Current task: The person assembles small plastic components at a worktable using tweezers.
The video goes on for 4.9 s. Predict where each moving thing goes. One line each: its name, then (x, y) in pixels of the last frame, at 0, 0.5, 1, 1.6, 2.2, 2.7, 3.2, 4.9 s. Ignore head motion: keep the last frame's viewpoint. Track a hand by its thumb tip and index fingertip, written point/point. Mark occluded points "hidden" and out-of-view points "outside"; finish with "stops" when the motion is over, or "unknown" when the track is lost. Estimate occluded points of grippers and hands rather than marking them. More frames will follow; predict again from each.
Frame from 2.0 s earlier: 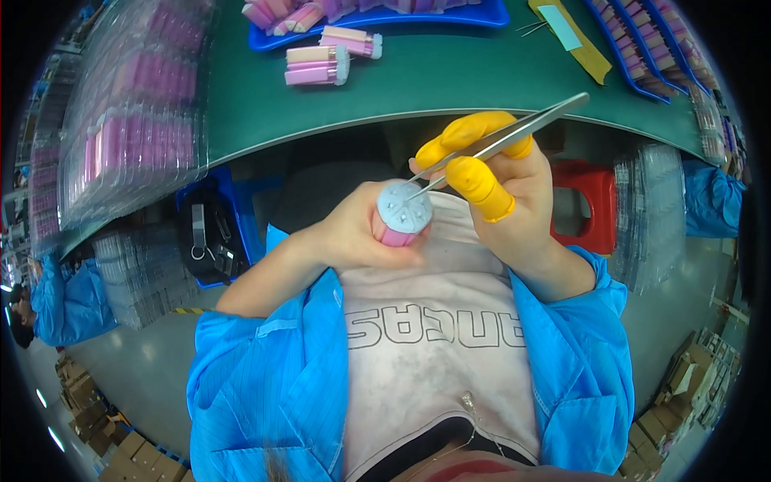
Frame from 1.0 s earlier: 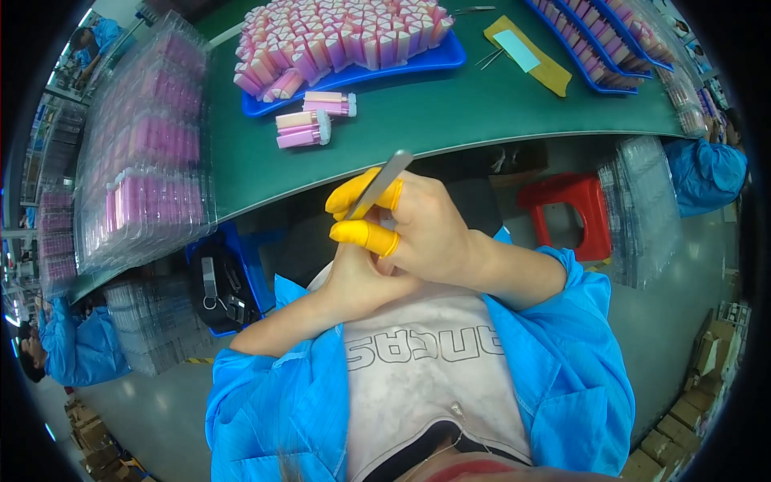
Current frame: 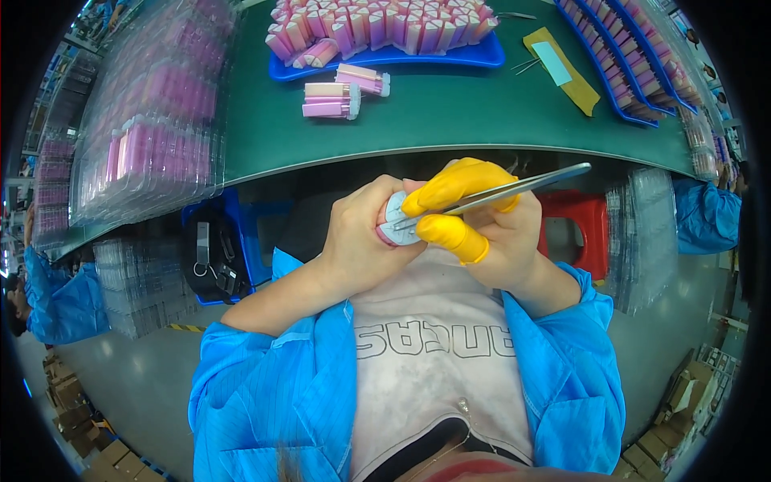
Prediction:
metal tweezers: (494, 195) (490, 183) (490, 181) (499, 169) (506, 170) (528, 154) (516, 155) (527, 113)
pink component bundle with light blue cap: (396, 221) (399, 219) (400, 218) (405, 220) (408, 217) (408, 188) (406, 185) (239, 157)
left hand: (431, 239)/(422, 196) (426, 229)/(418, 194) (432, 232)/(422, 196) (429, 229)/(421, 202) (432, 231)/(427, 199) (439, 172)/(415, 155) (440, 182)/(412, 154) (283, 164)/(244, 130)
right hand: (419, 236)/(423, 200) (423, 226)/(425, 187) (419, 227)/(421, 193) (438, 214)/(431, 178) (439, 208)/(440, 174) (449, 188)/(459, 137) (433, 187)/(442, 145) (496, 126)/(493, 99)

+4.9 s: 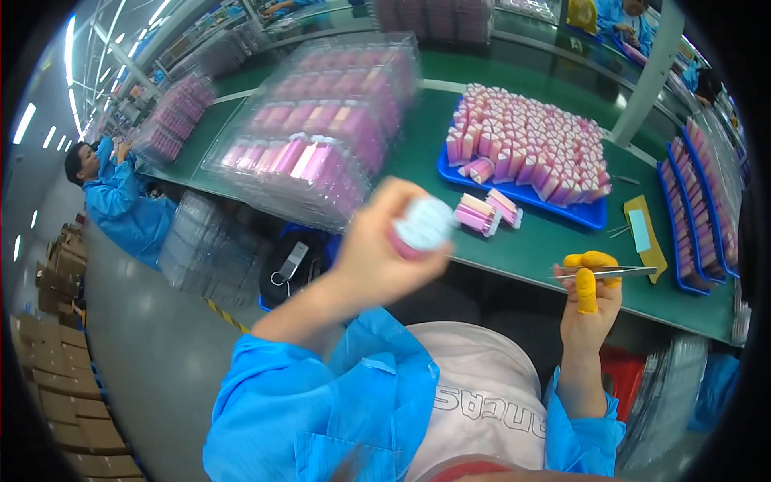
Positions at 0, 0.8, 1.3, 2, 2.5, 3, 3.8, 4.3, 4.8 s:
metal tweezers: (606, 272) (594, 244) (588, 248) (586, 248) (581, 246) (579, 246) (583, 247) (594, 292) (584, 312)
pink component bundle with light blue cap: (420, 228) (304, 64) hidden hidden hidden hidden hidden hidden hidden
pink component bundle with light blue cap: (477, 216) (477, 216) (477, 216) (477, 216) (477, 216) (472, 224) (476, 235) (501, 302) (499, 316)
left hand: (449, 249)/(432, 211) (336, 78)/(309, 65) (365, 82)/(319, 67) (332, 108)/(306, 89) (464, 220)/(487, 188) (453, 235)/(471, 213) (468, 250)/(477, 220) (506, 340)/(516, 309) (509, 341)/(523, 305)
right hand: (583, 276)/(588, 256) (571, 243)/(575, 232) (567, 246)/(571, 237) (564, 245)/(568, 236) (558, 245)/(563, 236) (557, 244)/(562, 234) (561, 244)/(565, 235) (557, 299)/(568, 272) (532, 325)/(541, 300)

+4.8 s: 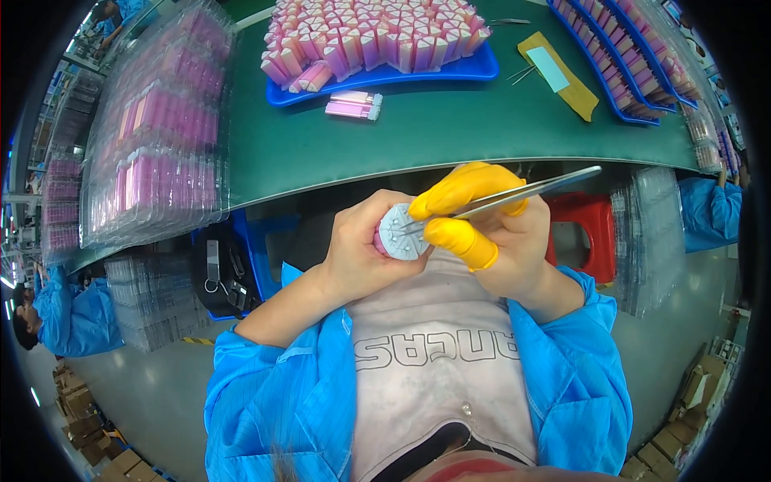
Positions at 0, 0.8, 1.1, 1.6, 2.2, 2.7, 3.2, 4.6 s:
pink component bundle with light blue cap: (400, 233) (401, 229) (406, 229) (412, 236) (417, 241) (412, 239) stops
left hand: (429, 254)/(423, 208) (429, 235)/(414, 201) (431, 242)/(423, 202) (438, 261)/(435, 219) (434, 262)/(435, 221) (433, 269)/(440, 228) (433, 263)/(440, 224) (431, 263)/(440, 229)
right hand: (428, 243)/(428, 204) (432, 242)/(427, 198) (433, 232)/(428, 197) (445, 235)/(441, 192) (445, 231)/(439, 198) (453, 244)/(443, 202) (431, 249)/(423, 209) (434, 241)/(429, 209)

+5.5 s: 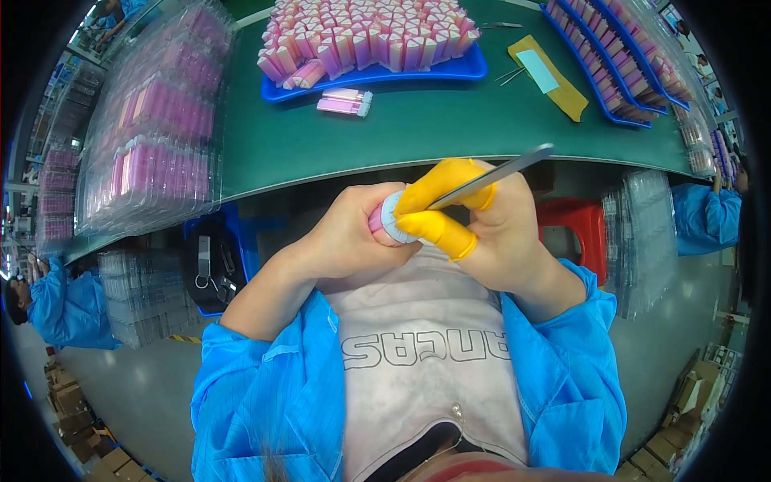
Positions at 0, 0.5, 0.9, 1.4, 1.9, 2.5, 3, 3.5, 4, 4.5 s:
metal tweezers: (476, 184) (475, 191) (461, 221) (457, 226) (467, 230) (471, 225) (471, 231) (458, 238) (504, 201) (497, 183)
pink component bundle with light blue cap: (393, 218) (395, 261) (401, 280) (401, 283) (402, 281) (402, 263) (402, 269) (395, 268) (398, 220) (396, 210)
left hand: (418, 252)/(428, 215) (392, 321)/(402, 294) (394, 331)/(410, 304) (390, 335)/(407, 312) (404, 328)/(425, 298) (422, 292)/(430, 255) (419, 303)/(432, 264) (420, 294)/(430, 254) (419, 212)/(406, 188) (416, 197)/(396, 176)
right hand: (414, 228)/(411, 202) (425, 246)/(415, 199) (412, 268)/(408, 236) (414, 275)/(409, 245) (425, 275)/(418, 242) (418, 261)/(414, 235) (417, 270)/(413, 243) (406, 276)/(404, 248) (423, 228)/(436, 184) (425, 216)/(434, 171)

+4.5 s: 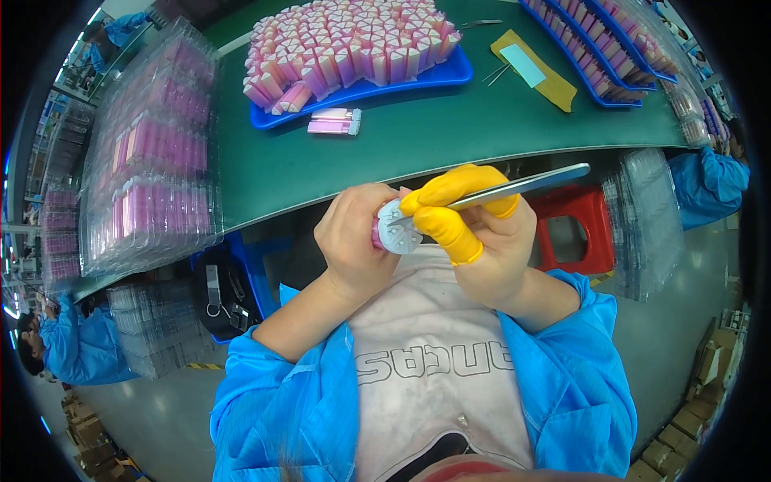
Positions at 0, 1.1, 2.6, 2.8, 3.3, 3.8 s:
right hand: (422, 236)/(426, 189) (414, 232)/(415, 189) (425, 227)/(425, 184) (423, 221)/(427, 187) stops

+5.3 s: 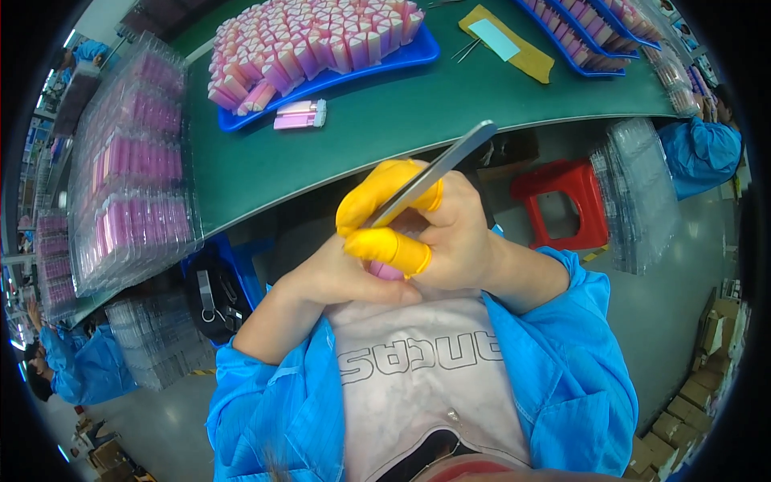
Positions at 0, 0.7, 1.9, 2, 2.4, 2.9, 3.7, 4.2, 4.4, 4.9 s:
metal tweezers: (419, 183) (463, 190) (448, 173) (446, 170) (444, 196) (449, 160) (465, 160) (458, 146) stops
pink component bundle with light blue cap: (388, 263) (378, 231) (381, 224) (380, 224) (368, 224) (385, 224) (373, 203) (366, 197) stops
left hand: (409, 296)/(423, 216) (406, 251)/(395, 214) (404, 231)/(391, 189) (412, 229)/(391, 198) (406, 227)/(389, 197) (409, 238)/(398, 207) (394, 201)/(372, 184) (391, 175)/(357, 163) stops
right hand: (357, 252)/(353, 209) (400, 249)/(393, 191) (387, 230)/(381, 189) (387, 230)/(381, 189) (380, 236)/(370, 200) (389, 220)/(379, 182) (384, 208)/(384, 169) (381, 192)/(382, 148) stops

